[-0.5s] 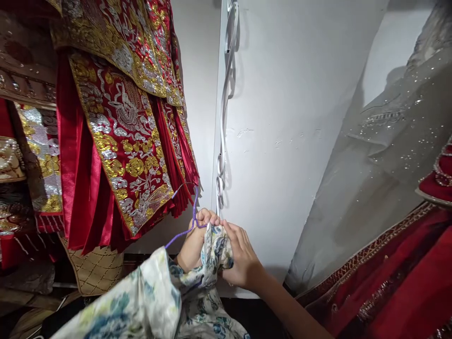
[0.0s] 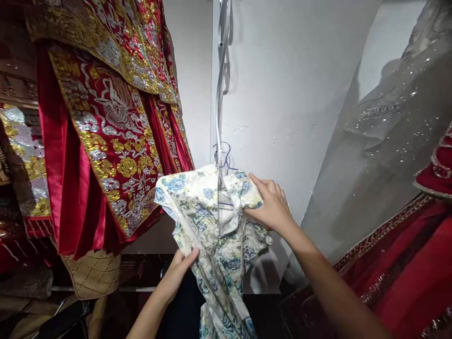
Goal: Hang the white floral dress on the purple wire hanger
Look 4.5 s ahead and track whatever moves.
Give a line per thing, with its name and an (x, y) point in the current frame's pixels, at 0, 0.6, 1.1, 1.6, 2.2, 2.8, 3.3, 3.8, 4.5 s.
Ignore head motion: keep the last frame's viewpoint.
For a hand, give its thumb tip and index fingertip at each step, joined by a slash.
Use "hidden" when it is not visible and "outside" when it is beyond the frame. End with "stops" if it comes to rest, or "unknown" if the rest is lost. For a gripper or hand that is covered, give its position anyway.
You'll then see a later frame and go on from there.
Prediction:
white floral dress: (215, 243) (216, 254) (217, 265) (217, 278) (223, 279) (221, 280) (233, 297) (231, 319) (222, 306)
purple wire hanger: (223, 184) (220, 198) stops
left hand: (194, 245)/(195, 237) (198, 267)/(189, 255) (218, 289)/(211, 267) (208, 291)/(190, 272) (221, 284)/(222, 288) (157, 188)/(162, 189) (213, 244)/(212, 249) (232, 257)/(238, 253) (200, 282)/(178, 286)
right hand: (246, 207)/(250, 176) (222, 273)/(221, 272) (225, 278)/(232, 301) (225, 284)/(230, 309) (227, 193)/(224, 202) (227, 243)/(226, 255) (242, 270)/(244, 287) (236, 260)/(235, 255) (243, 219)/(235, 202)

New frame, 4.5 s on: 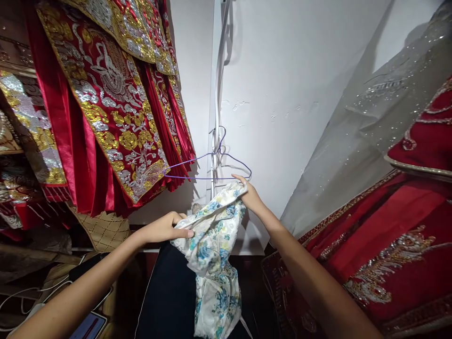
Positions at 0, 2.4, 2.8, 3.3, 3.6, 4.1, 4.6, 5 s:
white floral dress: (214, 252) (222, 232) (228, 216) (181, 269) (199, 232) (213, 236) (207, 235) (208, 235)
purple wire hanger: (212, 165) (217, 163) (234, 140) (198, 192) (201, 164) (214, 170) stops
left hand: (196, 235)/(179, 238) (173, 177)/(176, 180) (199, 163)/(194, 144) (204, 164)/(218, 185) unknown
right hand: (236, 191)/(231, 177) (287, 169)/(271, 174) (299, 173)/(283, 169) (228, 210)/(228, 176) (234, 174)/(228, 151) (233, 193)/(226, 168) (211, 232)/(217, 245) (211, 236)/(215, 249)

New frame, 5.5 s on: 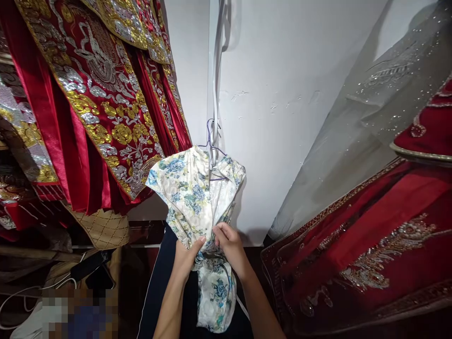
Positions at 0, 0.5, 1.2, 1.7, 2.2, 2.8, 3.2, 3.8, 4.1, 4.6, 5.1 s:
white floral dress: (206, 229) (205, 230) (211, 227) (215, 228) (213, 230) (221, 249) (216, 261) (220, 243) (210, 251) (216, 242) (216, 243)
purple wire hanger: (212, 163) (212, 163) (212, 163) (212, 163) (212, 163) (212, 163) (212, 163) (212, 163) (212, 163) (222, 163) (224, 162)
left hand: (205, 236)/(198, 226) (185, 234)/(171, 228) (212, 229)/(213, 230) (215, 164)/(214, 167) (146, 172)/(149, 182) (205, 222)/(209, 226) (211, 199)/(225, 190) (194, 217)/(193, 226) (181, 221)/(167, 233) (174, 185)/(173, 191) (173, 188)/(169, 192)
right hand: (215, 227)/(219, 239) (212, 229)/(212, 244) (221, 155)/(219, 161) (214, 165)/(213, 176) (225, 200)/(224, 211) (232, 216)/(220, 229) (224, 210)/(220, 209) (244, 181)/(247, 175) (223, 174)/(218, 175) (231, 183)/(229, 186) (234, 182)/(233, 187)

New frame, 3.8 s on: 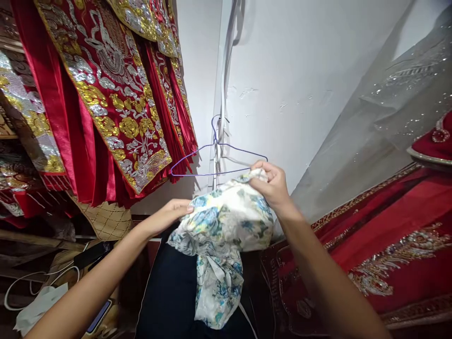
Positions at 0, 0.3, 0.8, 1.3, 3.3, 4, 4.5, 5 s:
white floral dress: (222, 240) (211, 247) (218, 239) (217, 239) (223, 219) (209, 259) (208, 215) (214, 228)
purple wire hanger: (218, 160) (218, 160) (226, 160) (230, 160) (215, 150) (193, 173) (236, 152) (216, 163)
left hand: (198, 213)/(195, 222) (183, 217)/(169, 227) (177, 180)/(176, 186) (176, 183)/(172, 187) (183, 152)/(186, 153) (205, 159)/(203, 162) (180, 160)/(192, 165) (198, 207)/(193, 199)
right hand: (249, 179)/(252, 174) (227, 171)/(222, 172) (235, 181)/(232, 184) (238, 181)/(237, 185) (263, 171)/(249, 169) (222, 198)/(224, 165) (251, 181)/(263, 149) (233, 184)/(235, 147)

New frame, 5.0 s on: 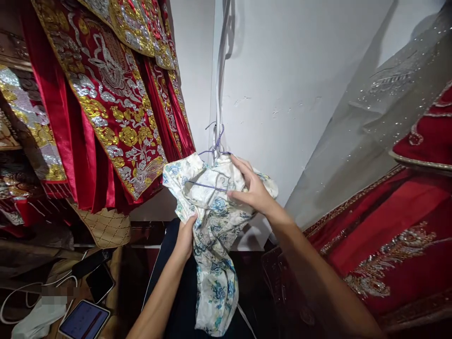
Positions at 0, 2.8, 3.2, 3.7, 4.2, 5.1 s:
white floral dress: (212, 234) (221, 264) (220, 252) (216, 249) (219, 248) (228, 258)
purple wire hanger: (212, 169) (216, 165) (216, 165) (216, 165) (231, 169) (231, 171)
left hand: (196, 213)/(191, 205) (232, 207)/(235, 209) (216, 230)/(212, 232) (178, 214)/(167, 216) (174, 177)/(174, 180) (234, 230)/(233, 231)
right hand: (228, 190)/(230, 154) (236, 208)/(218, 208) (237, 183)/(233, 179) (238, 187)/(236, 187) (250, 191)/(247, 191) (250, 197)/(249, 195)

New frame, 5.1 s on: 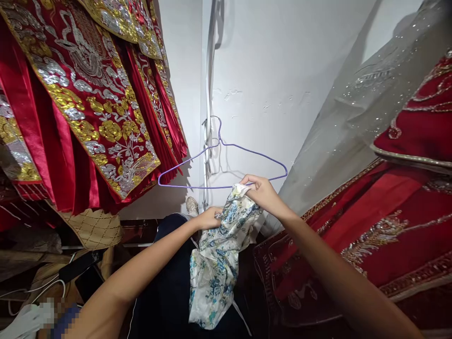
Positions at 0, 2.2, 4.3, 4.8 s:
white floral dress: (219, 252) (211, 220) (206, 229) (200, 228)
purple wire hanger: (222, 166) (209, 153) (201, 161) (202, 158)
left hand: (226, 225)/(225, 225) (168, 160)/(166, 161) unknown

